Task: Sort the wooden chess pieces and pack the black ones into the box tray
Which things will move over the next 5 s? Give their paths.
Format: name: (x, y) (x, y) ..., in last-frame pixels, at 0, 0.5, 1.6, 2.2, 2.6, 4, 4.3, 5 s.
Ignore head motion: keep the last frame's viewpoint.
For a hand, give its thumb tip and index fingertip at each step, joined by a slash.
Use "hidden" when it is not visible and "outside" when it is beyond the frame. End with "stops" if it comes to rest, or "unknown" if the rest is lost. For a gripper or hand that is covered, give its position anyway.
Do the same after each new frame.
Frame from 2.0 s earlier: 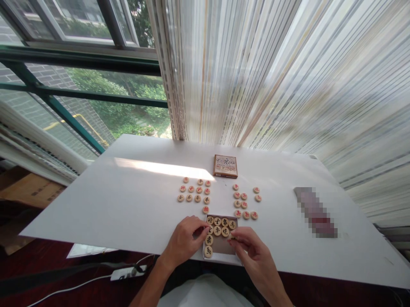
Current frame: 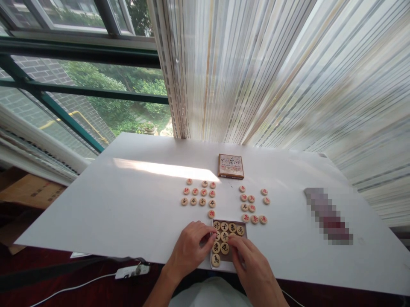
round wooden chess piece, black soldier character: (184, 201) (184, 201) (184, 201) (184, 201) (184, 201) (241, 240) stops
left hand: (213, 234)/(218, 234) (214, 235)/(217, 234) (214, 234)/(217, 233) (182, 201)/(184, 200) (183, 200)/(183, 190) (243, 250)/(246, 243) (243, 250)/(247, 239) (240, 250)/(245, 235)
right hand: (235, 249)/(225, 241) (244, 251)/(232, 245) (262, 239)/(255, 231) (282, 227)/(278, 222) (281, 227)/(276, 221) (250, 246)/(245, 240) (248, 244)/(244, 240) (245, 250)/(241, 236)

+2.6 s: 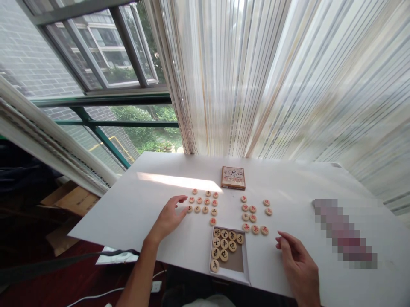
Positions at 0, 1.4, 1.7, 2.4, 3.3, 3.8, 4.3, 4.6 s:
round wooden chess piece, black soldier character: (189, 209) (237, 246) (237, 246) (235, 247) (257, 242) stops
left hand: (188, 207)/(188, 198) (236, 254)/(238, 245) (236, 254)/(240, 243) (234, 254)/(239, 239) (240, 245)/(244, 239) (242, 243)/(243, 235) (237, 239)/(239, 232) (234, 237)/(237, 232)
right hand: (281, 239)/(280, 234) (242, 250)/(239, 245) (241, 248)/(239, 246) (238, 254)/(236, 241) (254, 248)/(257, 237) (256, 247)/(259, 238) stops

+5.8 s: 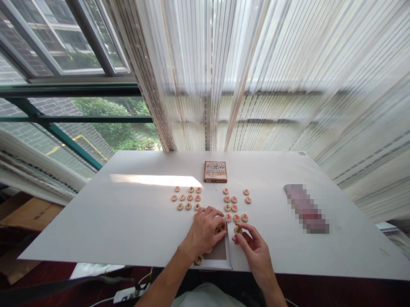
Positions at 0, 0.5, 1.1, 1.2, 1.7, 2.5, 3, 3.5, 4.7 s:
round wooden chess piece, black soldier character: (238, 230) (238, 231) (235, 230) (232, 231) (226, 235) (223, 238) stops
left hand: (227, 232)/(226, 227) (225, 230)/(227, 227) (228, 236)/(232, 228) (228, 241)/(233, 230) (226, 242)/(228, 235) (225, 244)/(226, 237) (225, 242)/(226, 235) (220, 243)/(224, 226) (199, 236)/(201, 221)
right hand: (238, 234)/(237, 225) (236, 236)/(237, 225) (235, 235)/(235, 228) (233, 236)/(232, 229) (232, 234)/(229, 234) (233, 235)/(231, 234) (233, 235)/(230, 234) (228, 238)/(227, 234) (223, 242)/(223, 234)

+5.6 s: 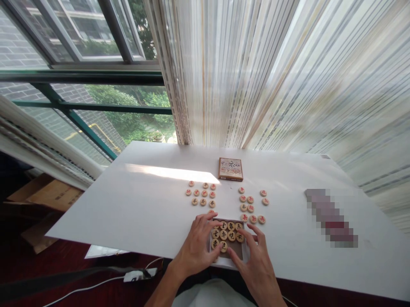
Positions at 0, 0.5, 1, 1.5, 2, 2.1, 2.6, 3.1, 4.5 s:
round wooden chess piece, black soldier character: (195, 201) (195, 201) (195, 201) (195, 201) (194, 201) (194, 201) (194, 203) (205, 213) (230, 240)
left hand: (217, 244)/(222, 227) (211, 244)/(217, 228) (211, 247)/(218, 228) (201, 220)/(205, 210) (197, 205)/(198, 200) (197, 205)/(199, 201) (196, 207)/(194, 201) (207, 217)/(205, 209) (229, 248)/(231, 238)
right hand: (232, 246)/(239, 231) (231, 245)/(237, 230) (230, 246)/(237, 229) (242, 238)/(243, 228) (252, 238)/(251, 231) (249, 239)/(248, 231) (248, 241)/(245, 232) (247, 239)/(243, 234) (235, 248)/(230, 236)

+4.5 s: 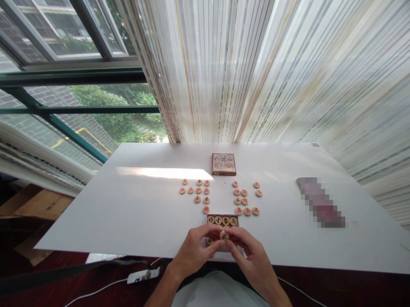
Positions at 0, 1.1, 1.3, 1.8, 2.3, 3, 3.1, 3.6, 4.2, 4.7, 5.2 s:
round wooden chess piece, black soldier character: (224, 235) (227, 232) (232, 233) (236, 232) (243, 229) (243, 227) (245, 229) (245, 224) (245, 223) (242, 227) (239, 232)
left hand: (223, 242)/(226, 232) (221, 238)/(224, 233) (210, 229)/(213, 226) (207, 229)/(209, 230) (207, 230)/(209, 230) (208, 228)/(210, 228) (207, 228)/(210, 228) (208, 229)/(210, 230) (208, 228)/(211, 229) (208, 228)/(210, 227) (237, 236)/(239, 231)
right hand: (229, 242)/(224, 230) (233, 241)/(226, 233) (233, 240)/(230, 230) (233, 236)/(234, 230) (243, 228)/(243, 224) (242, 233)/(241, 222) (242, 232)/(242, 222) (243, 229)/(243, 218) (245, 229)/(244, 218) (243, 234)/(241, 221) (240, 238)/(238, 224)

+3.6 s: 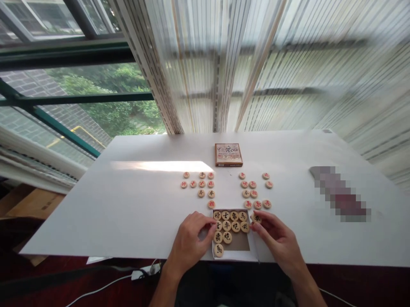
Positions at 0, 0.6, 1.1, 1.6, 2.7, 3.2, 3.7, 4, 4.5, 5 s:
round wooden chess piece, black soldier character: (257, 219) (257, 218) (253, 223) (251, 228) (246, 240) stops
left hand: (215, 226)/(217, 226) (215, 225)/(218, 225) (214, 225)/(217, 223) (250, 234)/(252, 228) (249, 244)/(251, 242) (246, 241)/(247, 240) (247, 245)/(249, 241) (246, 243)/(248, 240) (244, 242)/(248, 245) (248, 242)/(252, 239)
right hand: (255, 225)/(254, 213) (258, 225)/(256, 213) (255, 230)/(252, 216) (253, 235)/(250, 220) (265, 227)/(261, 223) (264, 228)/(260, 224) (260, 234)/(253, 228) (260, 236)/(254, 230) stops

